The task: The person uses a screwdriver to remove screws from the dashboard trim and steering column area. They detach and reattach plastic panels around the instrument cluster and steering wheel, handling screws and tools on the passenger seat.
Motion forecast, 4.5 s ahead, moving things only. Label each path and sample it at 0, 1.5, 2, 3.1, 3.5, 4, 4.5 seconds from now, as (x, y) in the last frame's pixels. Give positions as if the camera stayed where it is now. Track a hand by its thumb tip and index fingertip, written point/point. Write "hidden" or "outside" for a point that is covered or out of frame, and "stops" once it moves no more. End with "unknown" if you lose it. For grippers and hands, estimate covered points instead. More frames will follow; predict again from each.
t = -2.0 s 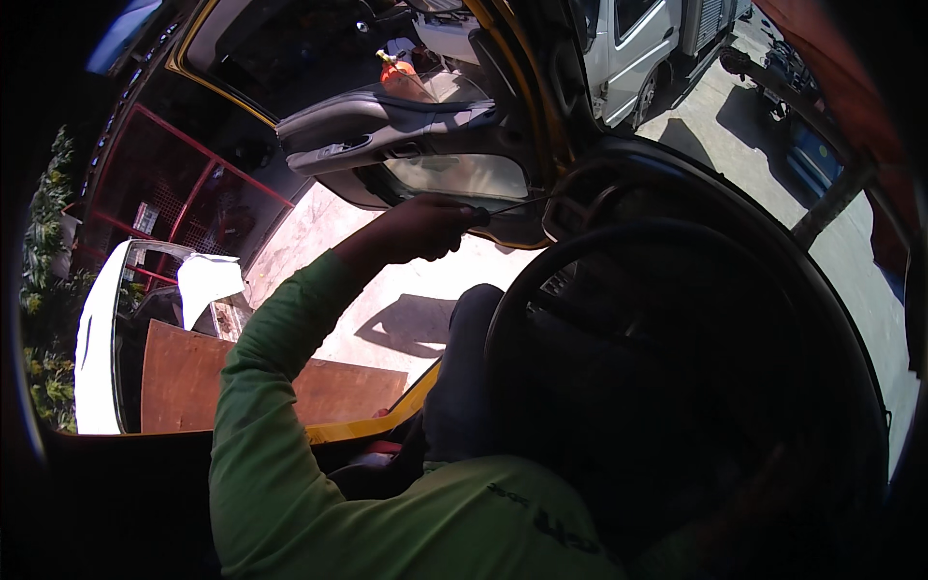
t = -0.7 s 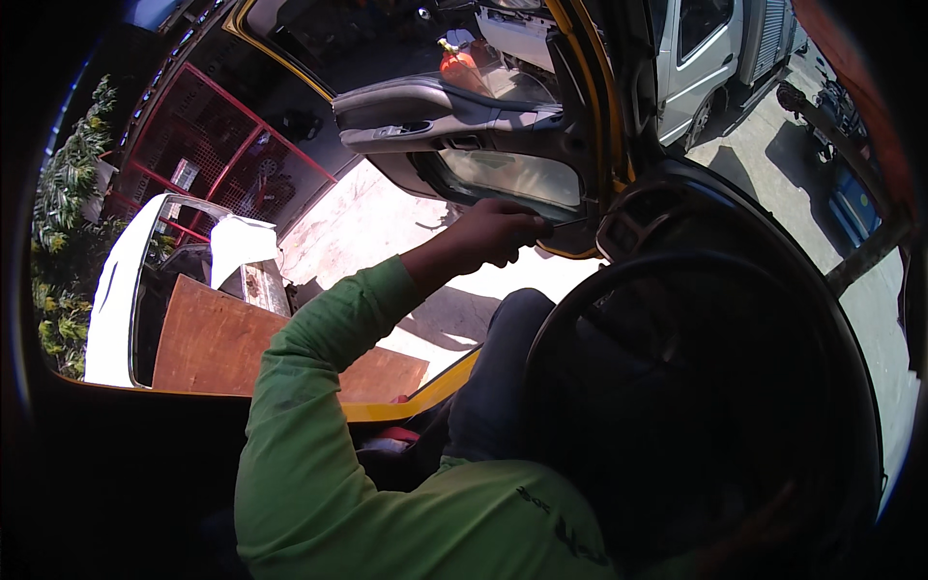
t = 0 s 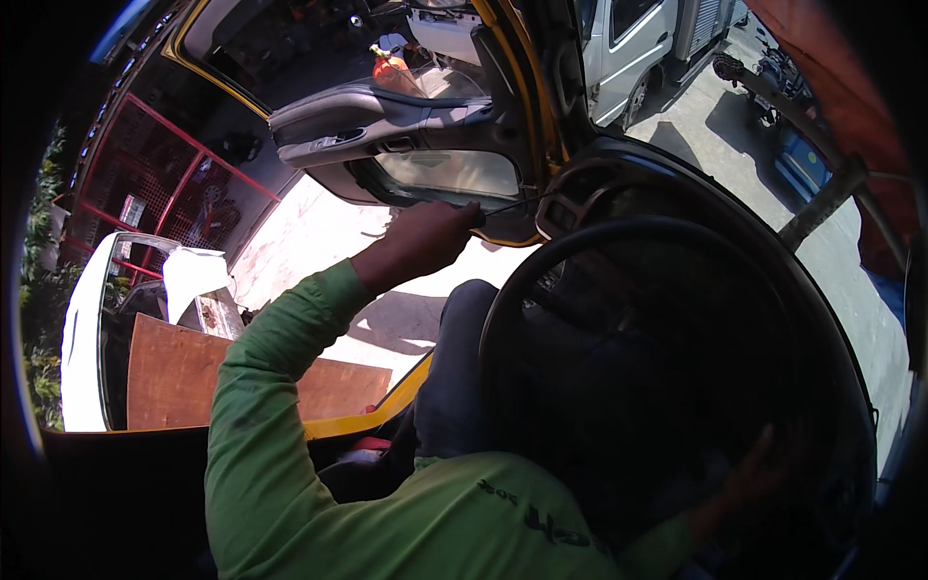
blue and black screwdriver: (480, 216) (540, 193) (547, 199) (537, 207) (582, 177) (563, 175) (545, 174)
left hand: (462, 235)/(471, 217) (529, 196)/(529, 212) (542, 203)/(541, 218) (525, 226)/(538, 205) (558, 200)/(555, 182) (533, 202)/(541, 175) (512, 192)/(542, 164)

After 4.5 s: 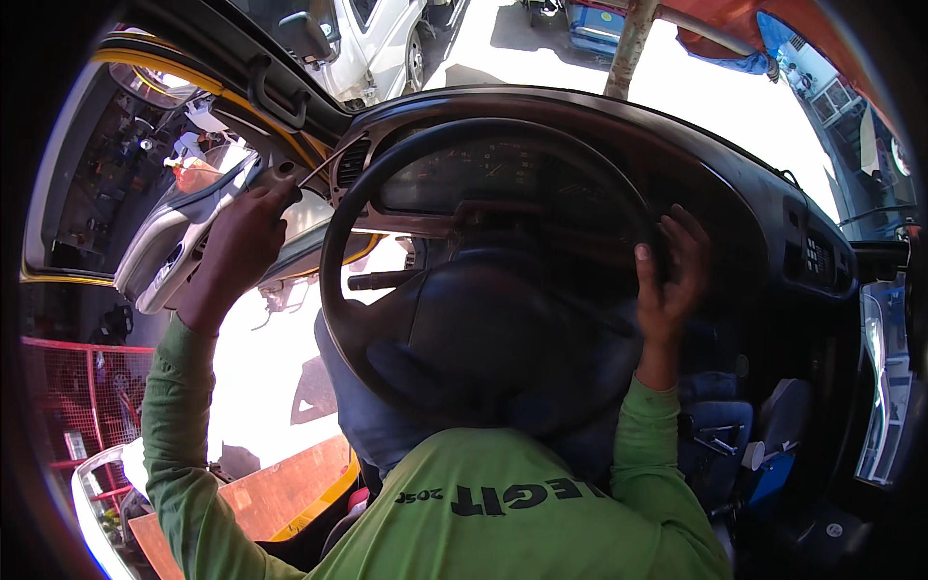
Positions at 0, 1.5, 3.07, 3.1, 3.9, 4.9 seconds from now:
blue and black screwdriver: (294, 186) (236, 217) (670, 418) (678, 412) (748, 424) hidden
brown dashboard trim panel: (609, 152) (625, 215) (724, 299) (724, 299) (608, 186) (519, 136)
left hand: (277, 219)/(288, 179) (233, 217)/(237, 199) (607, 446)/(657, 402) (607, 451)/(660, 414) (435, 225)/(429, 217) (391, 247)/(401, 252)
right hand: (643, 246)/(667, 221) (616, 172)/(681, 141) (707, 387)/(705, 360) (723, 391)/(715, 372) (746, 420)/(751, 414) (501, 231)/(496, 200)

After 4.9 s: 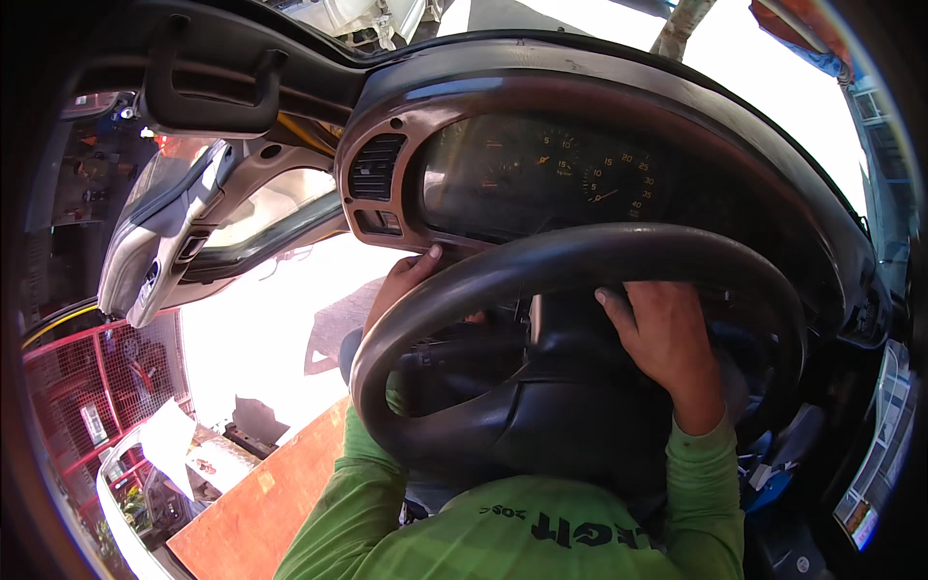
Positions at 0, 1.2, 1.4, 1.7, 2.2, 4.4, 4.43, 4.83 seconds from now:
brown dashboard trim panel: (667, 167) (625, 179) (635, 182) (655, 169) (627, 180) (747, 258) (753, 259) (738, 250)
left hand: (439, 269)/(449, 265) (475, 284)/(486, 281) (479, 278)/(492, 285) (491, 263)/(501, 276) (511, 251)/(506, 232) (516, 247)/(527, 217) (510, 252)/(524, 223) (345, 299)/(334, 268)
right hand: (612, 301)/(613, 254) (583, 273)/(592, 254) (546, 288)/(560, 279) (529, 273)/(541, 263) (526, 250)/(528, 241) (725, 323)/(728, 311) (722, 316)/(725, 309) (703, 291)/(711, 297)

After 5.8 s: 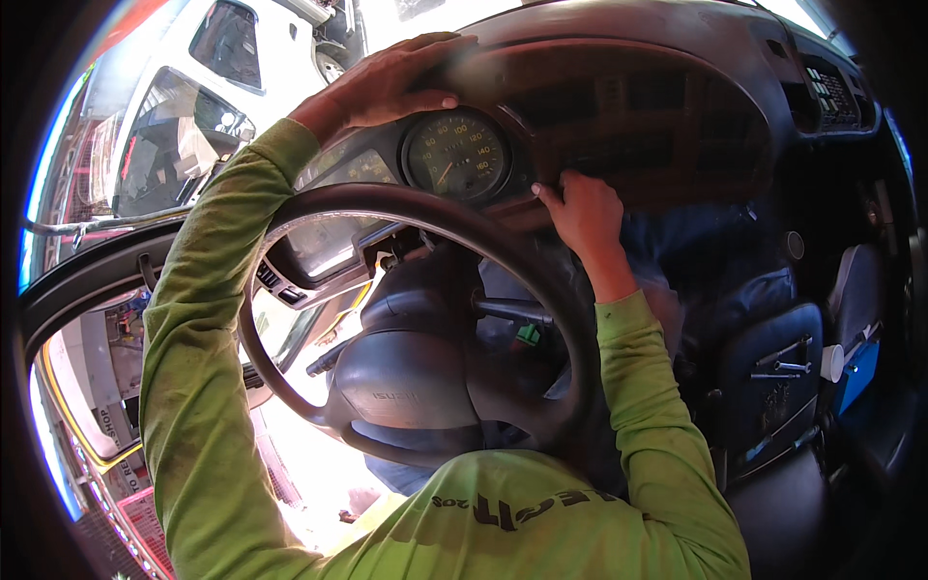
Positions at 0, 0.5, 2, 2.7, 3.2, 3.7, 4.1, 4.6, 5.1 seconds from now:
brown dashboard trim panel: (529, 145) (529, 141) (462, 120) (474, 130) (500, 120) (480, 108) (489, 129) (533, 130) (542, 155)
left hand: (453, 101)/(467, 46) (464, 106)/(466, 38) (323, 176)/(307, 148) (330, 179)/(310, 133) (375, 154)/(359, 93) (428, 133)/(406, 81) (206, 104)/(221, 88) (496, 96)/(482, 48) (470, 95)/(469, 36)
right hand: (536, 190)/(566, 196) (547, 134)/(570, 139) (407, 115)/(402, 83) (404, 123)/(394, 81) (408, 116)/(406, 79) (472, 29)/(504, 29) (461, 29)/(497, 31) (465, 17)/(487, 14) (513, 8)/(525, 13)

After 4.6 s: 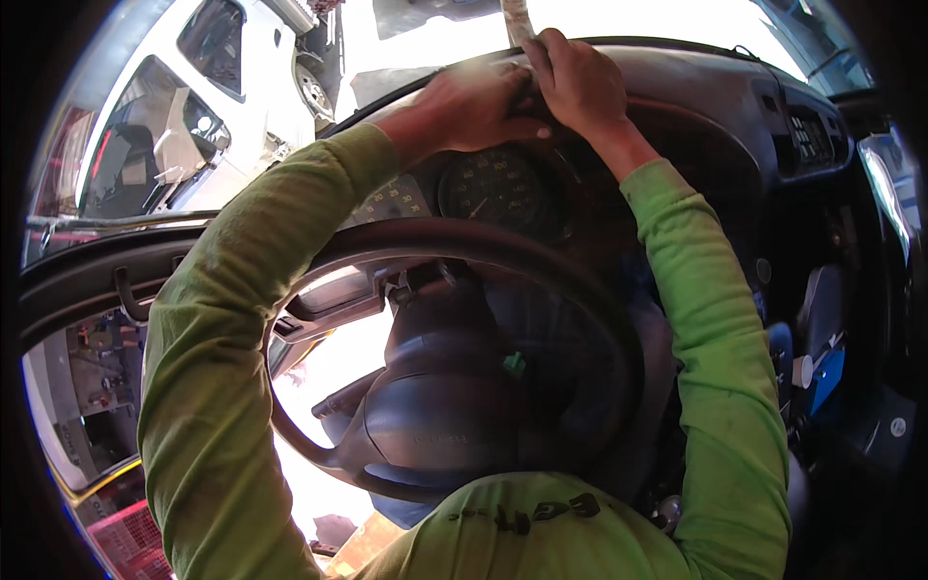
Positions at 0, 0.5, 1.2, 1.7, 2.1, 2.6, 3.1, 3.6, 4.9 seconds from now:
blue and black screwdriver: hidden hidden (793, 444) (736, 443) (761, 403) (766, 397) (785, 345) (645, 174) (639, 228)
brown dashboard trim panel: (573, 174) (578, 199) (521, 180) (523, 180) (529, 179) (559, 191) (575, 197) stops
left hand: (546, 137)/(530, 85) (519, 131)/(521, 70) (496, 109)/(512, 53) (491, 103)/(508, 48) (498, 109)/(513, 49) (545, 121)/(539, 65) (550, 108)/(584, 75) (554, 123)/(585, 99) (554, 110)/(566, 98)
right hand: (525, 51)/(541, 51) (578, 54)/(584, 60) (780, 227)/(778, 215) (747, 429)/(750, 430) (750, 397)/(748, 403) (751, 398)/(754, 401) (784, 311)/(778, 309) (580, 120)/(572, 122) (620, 235)/(613, 214)

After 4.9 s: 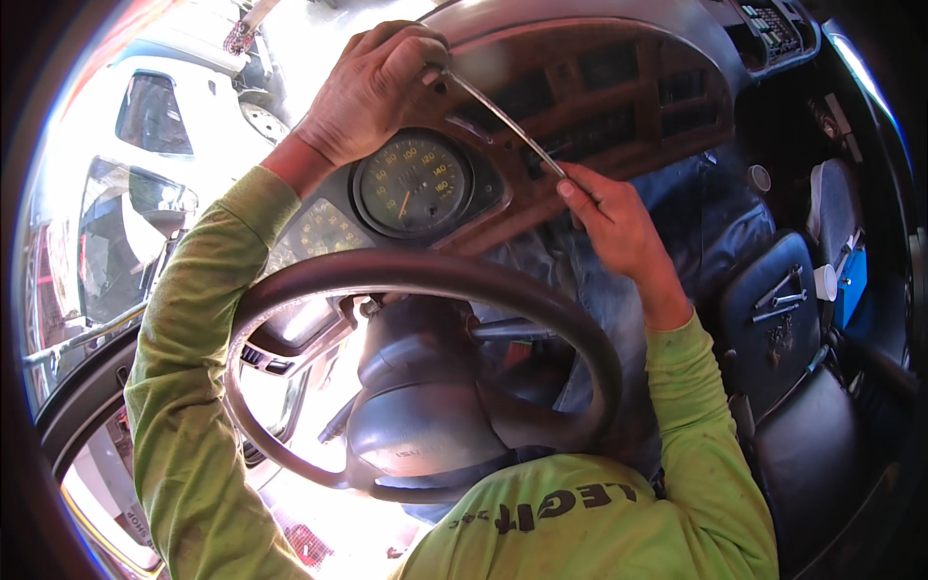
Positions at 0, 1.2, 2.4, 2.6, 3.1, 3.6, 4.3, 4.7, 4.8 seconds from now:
blue and black screwdriver: (563, 177) (586, 274) (616, 322) (611, 295) (611, 233) (621, 249) (498, 242) (539, 262) (555, 260)
brown dashboard trim panel: (490, 159) (497, 172) (485, 188) (481, 191) (502, 169) (485, 153) (487, 149) (492, 135) (491, 133)
small screw: (439, 70) (450, 97) hidden hidden hidden hidden hidden hidden hidden
left hand: (433, 76)/(439, 58) (437, 108)/(457, 89) (435, 105)/(446, 87) (437, 102)/(446, 87) (438, 92)/(449, 79) (435, 131)/(447, 20) (423, 132)/(441, 25) (417, 137)/(437, 27) (417, 138)/(437, 28)
right hand: (562, 185)/(553, 163) (574, 258)/(545, 228) (535, 165)/(494, 173) (524, 150)/(497, 200) (629, 379)/(637, 304) (639, 329)/(679, 241) (530, 392)/(513, 351) (521, 360)/(531, 316) (553, 348)/(570, 295)

